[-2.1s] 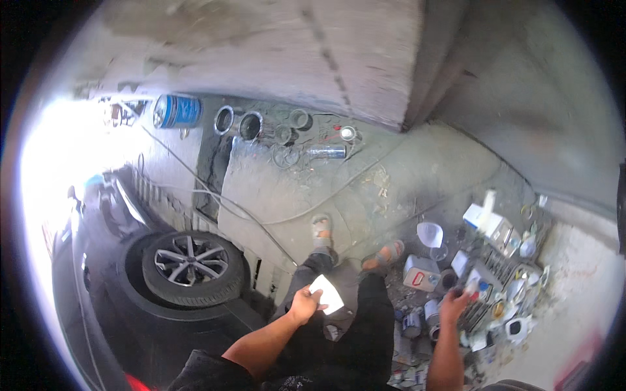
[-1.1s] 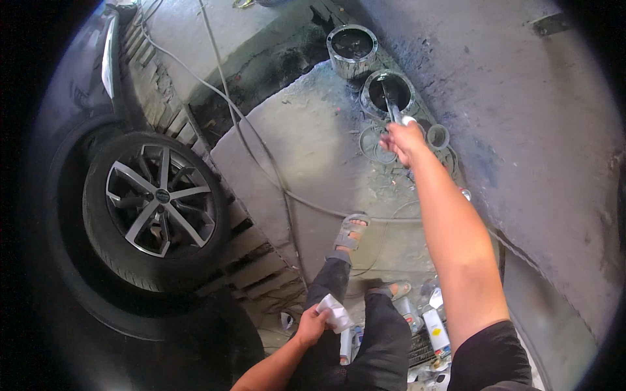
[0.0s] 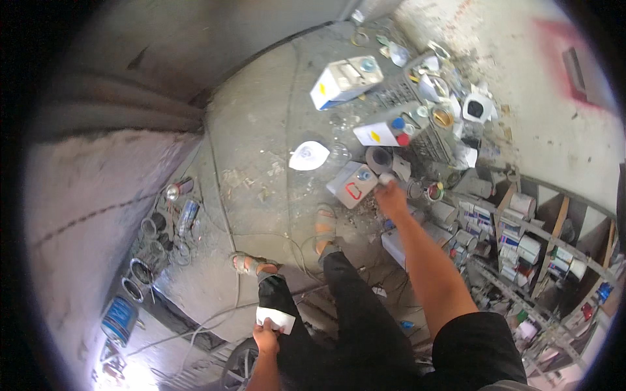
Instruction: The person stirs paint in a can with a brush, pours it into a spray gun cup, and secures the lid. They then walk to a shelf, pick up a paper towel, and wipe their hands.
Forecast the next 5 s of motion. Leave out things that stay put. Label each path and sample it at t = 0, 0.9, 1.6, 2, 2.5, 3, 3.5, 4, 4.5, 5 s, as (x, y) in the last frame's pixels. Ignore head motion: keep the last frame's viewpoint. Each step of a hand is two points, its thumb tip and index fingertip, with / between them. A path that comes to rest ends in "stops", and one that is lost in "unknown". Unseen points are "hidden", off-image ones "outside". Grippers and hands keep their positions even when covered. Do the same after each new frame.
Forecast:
white paper towel: (276, 320) (296, 300) (293, 304) (294, 305) (292, 304) (292, 303) (295, 299) (299, 293) (314, 285) (303, 281)
red screw cap: (403, 140) (393, 169) (367, 176) stops
left hand: (268, 319)/(268, 315) (289, 296)/(286, 296) (286, 301)/(284, 301) (286, 301)/(283, 301) (285, 301)/(282, 300) (285, 300)/(282, 299) (289, 296)/(285, 295) (292, 289)/(287, 289) (308, 280)/(303, 279) (297, 275)/(293, 276)
right hand: (377, 191)/(384, 187) (392, 172)/(404, 160) (365, 181)/(372, 175) (368, 174)/(378, 175) (369, 176)/(377, 177) (367, 173)/(365, 180) (360, 185)/(367, 179) (365, 175)/(369, 175) (404, 141)/(413, 132) (406, 140)/(416, 132)

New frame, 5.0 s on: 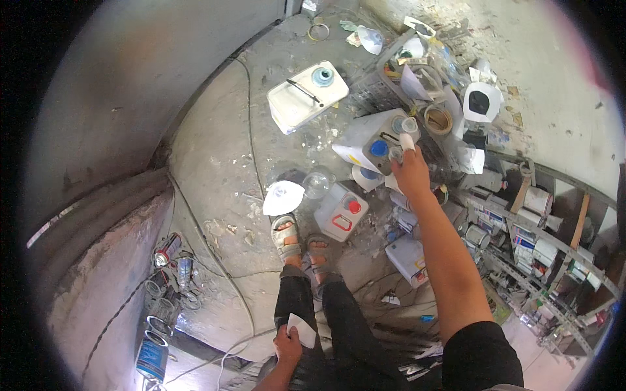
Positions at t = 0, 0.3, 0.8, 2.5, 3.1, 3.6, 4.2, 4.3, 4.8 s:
white paper towel: (301, 330) (300, 327) (305, 325) (306, 323) (305, 323) (296, 319) (296, 288) (315, 287) (393, 276)
clear plastic cap: (395, 153) (384, 123) (331, 72) (321, 76) (328, 76) (324, 72) stops
metal solvent can with orange label: (409, 260) (409, 260) (409, 260) (409, 260) (409, 260) (409, 260) (409, 260) (409, 260) (424, 265)
left hand: (293, 328)/(291, 326) (291, 326)/(290, 325) (295, 324)/(295, 325) (296, 323)/(296, 320) (297, 322)/(296, 320) (286, 317)/(284, 314) (296, 290)/(292, 288) (315, 284)/(310, 281) (398, 269)/(392, 266)
right hand: (394, 162)/(405, 149) (388, 127)/(398, 109) (336, 75)/(341, 59) (329, 74)/(334, 58) (336, 63)/(343, 67) (341, 175)/(350, 176) (394, 296)/(401, 296) (404, 287)/(413, 289) (410, 265)/(426, 270)

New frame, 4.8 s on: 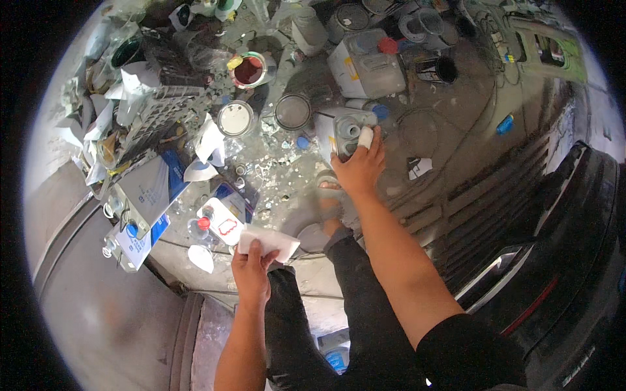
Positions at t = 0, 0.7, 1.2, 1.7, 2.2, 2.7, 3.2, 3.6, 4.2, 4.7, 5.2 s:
white paper towel: (268, 243) (305, 184) (329, 204) (306, 206) (247, 209) (232, 214) (215, 242) (206, 253) (164, 324) hidden hidden
metal solvent can with orange label: (345, 136) (367, 208) (380, 245) (355, 235) (295, 204) (290, 197) (267, 168) (257, 170) (171, 276) hidden hidden
left hand: (254, 241)/(257, 235) (306, 187)/(309, 184) (331, 219)/(330, 202) (307, 218)/(305, 204) (239, 213)/(249, 205) (216, 223)/(225, 212) (206, 249)/(211, 238) (198, 260)/(201, 250) (170, 334)/(166, 315) unknown
right hand: (335, 156)/(368, 130) (369, 231)/(371, 190) (356, 237)/(352, 201) (333, 239)/(328, 199) (307, 232)/(293, 193) (301, 223)/(290, 185) (273, 193)/(271, 156) (261, 190)/(264, 155) (278, 279)/(190, 251) unknown

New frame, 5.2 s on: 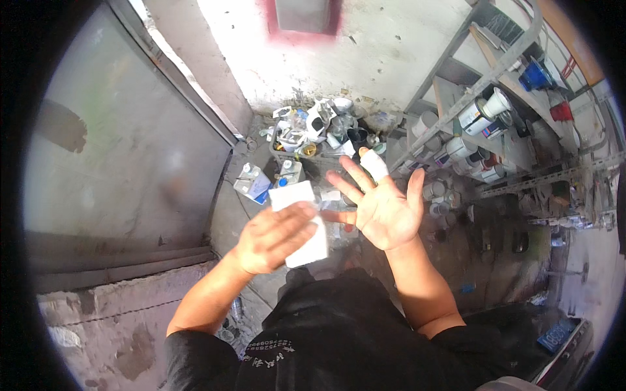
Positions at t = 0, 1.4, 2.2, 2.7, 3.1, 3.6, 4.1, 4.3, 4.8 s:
white paper towel: (299, 223) (303, 206) (298, 214) (289, 213) (285, 206) (303, 230) (288, 217) (307, 222) (274, 231)
left hand: (296, 240)/(312, 224) (303, 231)/(319, 210) (289, 232)/(311, 218) (282, 230)/(302, 215) (281, 206)/(290, 197) (301, 247)/(315, 232) (286, 239)/(306, 219) (299, 245)/(317, 230) (274, 248)/(288, 231)
right hand: (424, 170)/(361, 149) (413, 180)/(343, 159) (413, 179)/(342, 166) (407, 180)/(342, 169) (386, 202)/(339, 169) (389, 195)/(330, 179) (387, 196)/(322, 189) (385, 199)/(324, 190) (379, 196)/(314, 194)

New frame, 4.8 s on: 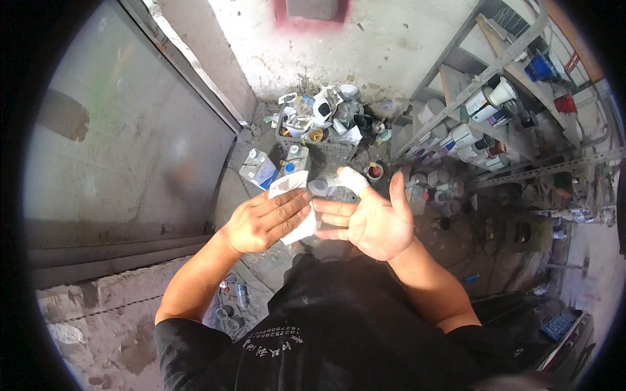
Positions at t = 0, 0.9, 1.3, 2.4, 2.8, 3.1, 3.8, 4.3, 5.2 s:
white paper towel: (292, 207) (329, 193) (344, 210) (331, 180) (323, 199) (309, 209) (298, 208) (275, 187) (270, 185)
left hand: (292, 225)/(308, 207) (336, 217)/(348, 192) (348, 230)/(360, 204) (341, 193)/(341, 199) (327, 219)/(332, 207) (296, 236)/(322, 217) (291, 230)/(310, 215) (277, 207)/(289, 189) (266, 190)/(280, 180)
right hand: (399, 171)/(334, 170) (381, 166)/(336, 159) (389, 157)/(338, 152) (380, 161)/(328, 157) (371, 171)/(311, 180) (372, 170)/(319, 173) (366, 167)/(310, 176) (373, 160)/(316, 167) (340, 209)/(327, 158)

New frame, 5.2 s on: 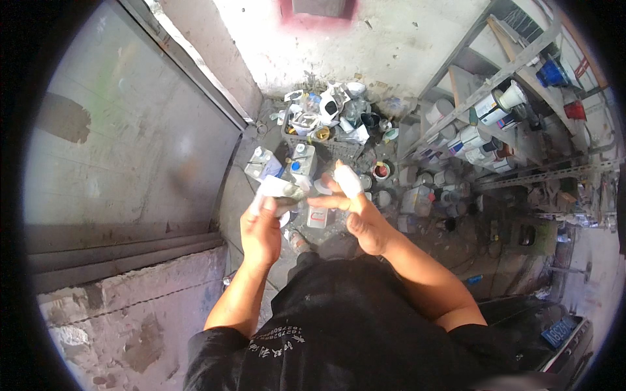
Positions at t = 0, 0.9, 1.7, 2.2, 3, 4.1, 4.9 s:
white paper towel: (277, 192) (280, 202) (329, 229) (310, 222) (372, 218) (345, 227) (314, 220)
left hand: (272, 197)/(286, 186) (291, 220)/(295, 201) (324, 247)/(338, 229) (294, 221)/(311, 207) (369, 244)/(387, 220) (335, 246)/(358, 225) (296, 214)/(316, 205)
right hand: (349, 221)/(335, 164) (386, 187)/(338, 167) (341, 208)/(335, 162) (321, 226)/(346, 161) (401, 172)/(336, 165) (412, 187)/(338, 183) (384, 242)/(348, 195)

